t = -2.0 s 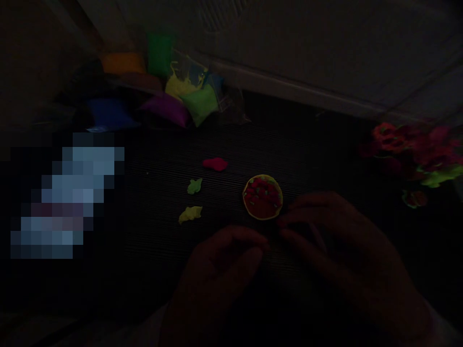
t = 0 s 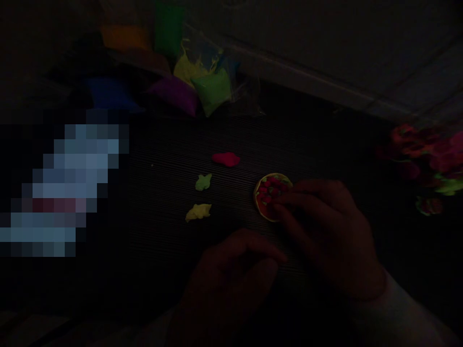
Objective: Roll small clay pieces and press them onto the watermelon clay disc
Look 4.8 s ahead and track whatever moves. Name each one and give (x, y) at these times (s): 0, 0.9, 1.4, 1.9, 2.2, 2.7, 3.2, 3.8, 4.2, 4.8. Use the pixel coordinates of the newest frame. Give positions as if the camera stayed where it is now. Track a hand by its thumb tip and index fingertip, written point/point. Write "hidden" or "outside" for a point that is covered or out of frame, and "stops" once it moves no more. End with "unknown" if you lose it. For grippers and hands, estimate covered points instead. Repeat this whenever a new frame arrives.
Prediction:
red clay lump: (226, 159) (226, 159) (226, 159) (237, 160) (333, 320) outside outside (225, 165) (224, 164) (228, 193)
small red clay piece with green dot: (275, 204) (289, 209) hidden hidden hidden hidden hidden hidden hidden hidden
small red clay piece: hidden hidden hidden hidden hidden hidden outside (300, 277) (295, 292) (284, 295)
left hand: (273, 265)/(283, 266) (261, 266)/(268, 262) (213, 180)/(213, 160) (249, 169)/(241, 159) outside/(335, 316) outside outside/(245, 342) (230, 162)/(232, 150) (230, 162)/(235, 153) (220, 154)/(228, 145)
right hand: (281, 209)/(279, 202) (392, 334)/(370, 294) (337, 279)/(332, 249) (343, 285)/(341, 255) outside/(367, 316) outside outside (312, 297)/(286, 264) (296, 300)/(290, 294) (289, 305)/(281, 289)

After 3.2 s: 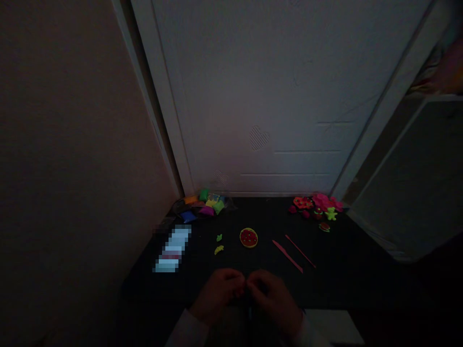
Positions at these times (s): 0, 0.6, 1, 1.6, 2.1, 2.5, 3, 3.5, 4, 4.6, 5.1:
red clay lump: (242, 282) (226, 223) (227, 226) (228, 230) (228, 230) (228, 230) (228, 230) (228, 230) (227, 229) (250, 260) (250, 264)
small red clay piece: (248, 282) (261, 260) (261, 266) (259, 271) (260, 265) (258, 269) (257, 269) (257, 261) (261, 257) (258, 261) (256, 264)
left hand: (245, 277)/(244, 282) (228, 224)/(228, 221) (230, 227)/(231, 224) (225, 222)/(227, 220) (248, 260)/(252, 260) (252, 266)/(256, 267) (253, 267)/(257, 269) (247, 261)/(252, 263) (233, 232)/(235, 232) (254, 266)/(255, 261) (253, 269)/(255, 268)
right hand: (249, 283)/(248, 290) (263, 261)/(259, 261) (259, 265)/(263, 273) (258, 269)/(260, 273) (260, 266)/(258, 265) (259, 269)/(260, 271) (258, 269)/(259, 273) (261, 267)/(254, 262) (262, 263)/(258, 258) (255, 266)/(250, 260) (257, 265)/(256, 265)

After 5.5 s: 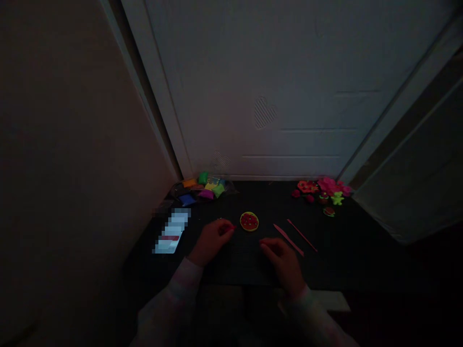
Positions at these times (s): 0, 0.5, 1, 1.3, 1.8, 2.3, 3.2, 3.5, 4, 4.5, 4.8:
red clay lump: (231, 229) (228, 210) stops
small red clay piece: (261, 243) (259, 246) (258, 241) (258, 239) (257, 244) (257, 250) (258, 245) (258, 248) (261, 239) (257, 246) (256, 252)
left hand: (234, 231)/(234, 230) (232, 211)/(232, 212) stops
right hand: (261, 245)/(262, 244) (258, 247)/(259, 247) (262, 243)/(257, 242) (260, 244)/(255, 239) (259, 246)/(255, 245) (256, 249)/(260, 256) (258, 245)/(256, 249) (259, 247)/(259, 255) (265, 242)/(257, 241) (258, 245)/(258, 245) (255, 251)/(258, 253)

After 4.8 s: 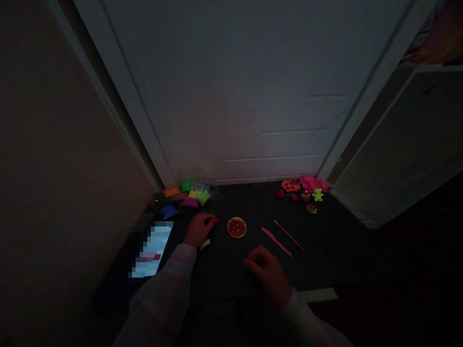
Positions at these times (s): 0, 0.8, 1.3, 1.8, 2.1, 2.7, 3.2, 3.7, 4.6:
small red clay piece: (245, 261) (245, 254) (243, 259) (245, 253) (245, 249) (246, 249) (241, 254) hidden hidden
right hand: (243, 260)/(247, 262) (246, 255)/(243, 259) (243, 260)/(242, 261) (246, 254)/(244, 258) (249, 250)/(242, 252) (251, 249)/(243, 251) (242, 258)/(238, 256) (247, 274)/(243, 256) (246, 285)/(242, 260)

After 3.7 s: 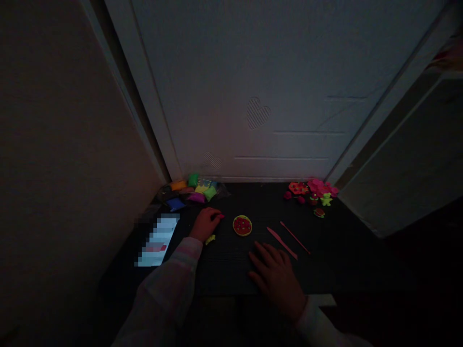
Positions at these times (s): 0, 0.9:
right hand: (251, 272)/(248, 254) (251, 282)/(247, 258)

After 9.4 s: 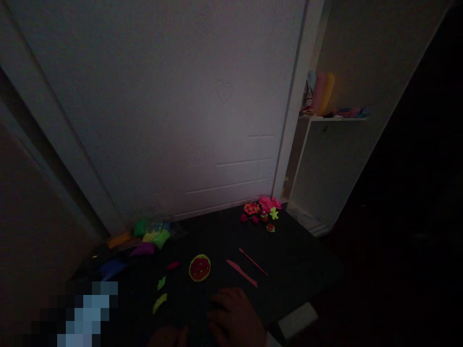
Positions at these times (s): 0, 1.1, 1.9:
right hand: (211, 325)/(204, 319) outside/(200, 320) outside/(203, 313)

